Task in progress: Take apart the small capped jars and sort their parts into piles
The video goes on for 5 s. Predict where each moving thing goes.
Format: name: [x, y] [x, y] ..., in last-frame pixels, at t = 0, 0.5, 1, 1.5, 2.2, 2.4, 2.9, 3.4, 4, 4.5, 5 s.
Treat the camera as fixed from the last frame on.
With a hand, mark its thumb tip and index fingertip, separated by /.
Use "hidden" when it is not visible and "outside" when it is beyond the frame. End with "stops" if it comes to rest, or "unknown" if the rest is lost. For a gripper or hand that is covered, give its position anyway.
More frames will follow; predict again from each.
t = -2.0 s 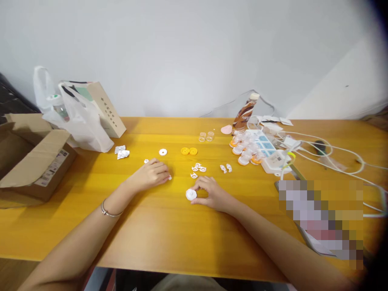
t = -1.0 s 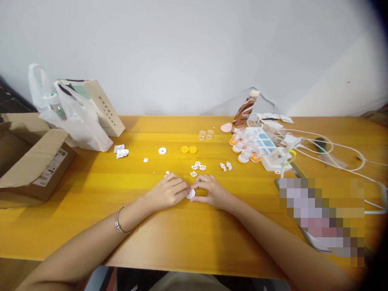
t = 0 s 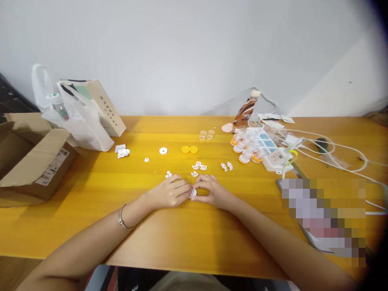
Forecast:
white plastic disc: [193, 193] [192, 193] [191, 192] [191, 193] [190, 192] [190, 192] [191, 194] [149, 149] [154, 150] stops
tiny metal pin: hidden hidden [188, 182] [150, 171] [150, 172] [151, 172] stops
left hand: [187, 194]/[188, 193] [190, 192]/[190, 191] [187, 181]/[186, 182] [150, 171]/[150, 174] [148, 169]/[149, 175] [163, 171]/[162, 173] [192, 201]/[196, 191] [153, 150]/[151, 146] [156, 151]/[155, 146] [182, 185]/[184, 182] [195, 197]/[195, 197]
right hand: [192, 200]/[192, 192] [192, 200]/[191, 191] [192, 200]/[190, 190] [192, 200]/[190, 191] [193, 199]/[191, 190] [193, 200]/[191, 189] [192, 205]/[192, 182] [193, 205]/[193, 184] [195, 201]/[195, 185] [247, 150]/[249, 146] [243, 155]/[244, 149]

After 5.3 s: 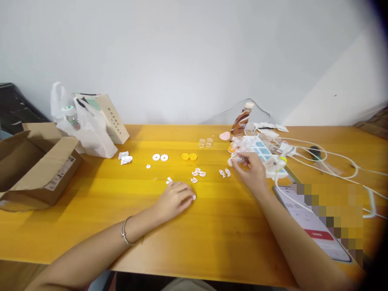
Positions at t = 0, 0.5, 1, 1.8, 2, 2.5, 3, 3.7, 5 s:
small white wheel: [194, 197] [153, 165] stops
small orange-based jar: [234, 161] [195, 200] [194, 198] [191, 195] [193, 196] [190, 199] stops
left hand: [191, 196]/[193, 197] [155, 166]/[154, 166] [169, 178]/[166, 165] [193, 203]/[187, 197] [193, 206]/[187, 199] [192, 209]/[187, 199] [193, 209]/[186, 198] [192, 209]/[187, 199] [190, 211]/[188, 200]
right hand: [234, 161]/[236, 155] [194, 204]/[193, 199] [193, 202]/[192, 198] [187, 201]/[191, 193] [186, 201]/[192, 195] [192, 208]/[190, 186] [188, 206]/[193, 180] [188, 206]/[188, 187] [187, 208]/[189, 198]

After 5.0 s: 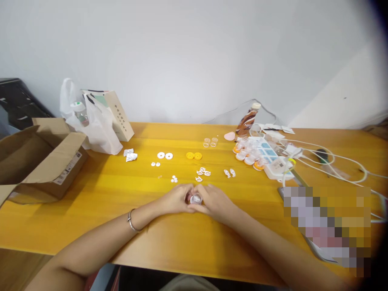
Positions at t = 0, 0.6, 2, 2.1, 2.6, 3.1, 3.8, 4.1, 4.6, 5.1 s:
small orange-based jar: [195, 199] [196, 200] [195, 202] [195, 203] [195, 202] [195, 202] [196, 202] [195, 202] [194, 214] [194, 215]
clear plastic cap: [196, 199] [196, 200] [214, 144] [212, 145] [210, 148] [215, 154] stops
white plastic insert: hidden hidden hidden hidden hidden hidden [204, 193] [208, 185] [207, 183] [199, 190]
white plastic disc: hidden hidden [195, 201] [195, 202] [195, 202] [195, 202] [196, 202] [195, 202] [194, 213] [194, 214]
left hand: [195, 210]/[194, 199] [196, 210]/[193, 200] [196, 213]/[194, 200] [196, 213]/[194, 200] [196, 212]/[194, 200] [198, 213]/[194, 200] [199, 210]/[193, 201] [197, 212]/[195, 201] [191, 225]/[198, 208] [197, 198]/[200, 192]
right hand: [194, 207]/[195, 197] [194, 206]/[194, 196] [211, 147]/[217, 139] [207, 147]/[215, 135] [208, 146]/[206, 143] [204, 183]/[203, 174] [202, 195]/[200, 197] [205, 188]/[205, 189] [205, 186]/[205, 189] [199, 197]/[198, 201]

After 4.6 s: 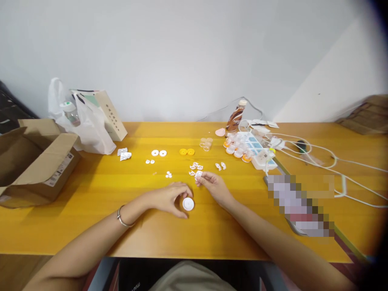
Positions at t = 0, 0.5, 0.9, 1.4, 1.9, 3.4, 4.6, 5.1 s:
white plastic insert: [199, 175] [191, 181] [191, 193] [194, 202] [199, 201] [192, 190] stops
left hand: [186, 214]/[191, 198] [189, 188]/[192, 183] [192, 200]/[191, 191] [193, 211]/[194, 199] [197, 206]/[201, 197] [191, 198]/[197, 190] [192, 196]/[190, 184] [191, 193]/[190, 195]
right hand: [197, 178]/[197, 181] [191, 187]/[190, 191] [192, 198]/[193, 201] [194, 208]/[198, 212] [202, 200]/[198, 199] [194, 186]/[195, 191] [193, 194]/[188, 183] [192, 196]/[191, 192]

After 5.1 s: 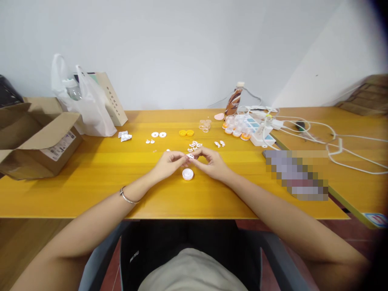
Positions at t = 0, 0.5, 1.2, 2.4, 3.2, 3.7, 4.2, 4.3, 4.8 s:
white plastic insert: [190, 156] [188, 157] [188, 156] [182, 150] [188, 154] [228, 139] [228, 144] stops
white curved plastic clip: hidden hidden [192, 155] [199, 145] [198, 147] stops
left hand: [190, 158]/[189, 163] [187, 159]/[190, 162] [190, 157]/[190, 164] [182, 150]/[183, 154] [187, 156]/[185, 162] [187, 156]/[186, 161] [185, 160]/[186, 164] [184, 165]/[185, 164] [187, 183]/[187, 172]
right hand: [191, 160]/[190, 158] [189, 160]/[190, 156] [190, 156]/[189, 154] [200, 145]/[201, 144] [188, 159]/[190, 150] [226, 136]/[225, 139] [230, 144]/[229, 146] [230, 143]/[230, 145] [191, 182]/[192, 168]

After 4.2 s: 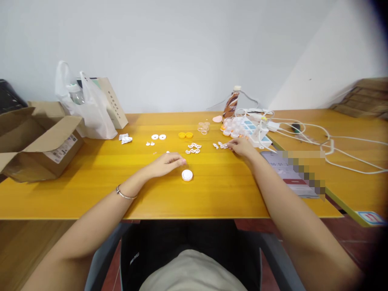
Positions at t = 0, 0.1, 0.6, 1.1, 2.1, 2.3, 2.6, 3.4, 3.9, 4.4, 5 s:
white plastic disc: [187, 175] [187, 175] [187, 174] [190, 172] [160, 131] [144, 136] [148, 136] stops
tiny white gear: hidden hidden hidden hidden [188, 178] [188, 178] [188, 178] [187, 176] [188, 176] [187, 172] [166, 153]
left hand: [185, 161]/[186, 165] [183, 166]/[185, 165] [186, 184]/[187, 173] [189, 183]/[188, 174] [158, 137]/[159, 137] [144, 137]/[143, 137] [147, 139]/[146, 139] [190, 177]/[189, 176] [191, 178]/[186, 176] [184, 171]/[184, 173] [165, 153]/[164, 157]
right hand: [228, 145]/[228, 148] [228, 145]/[228, 147] [191, 183]/[192, 169] [191, 178]/[193, 173] [194, 160]/[191, 152] [193, 163]/[191, 158] [191, 177]/[191, 168] [192, 181]/[190, 174] stops

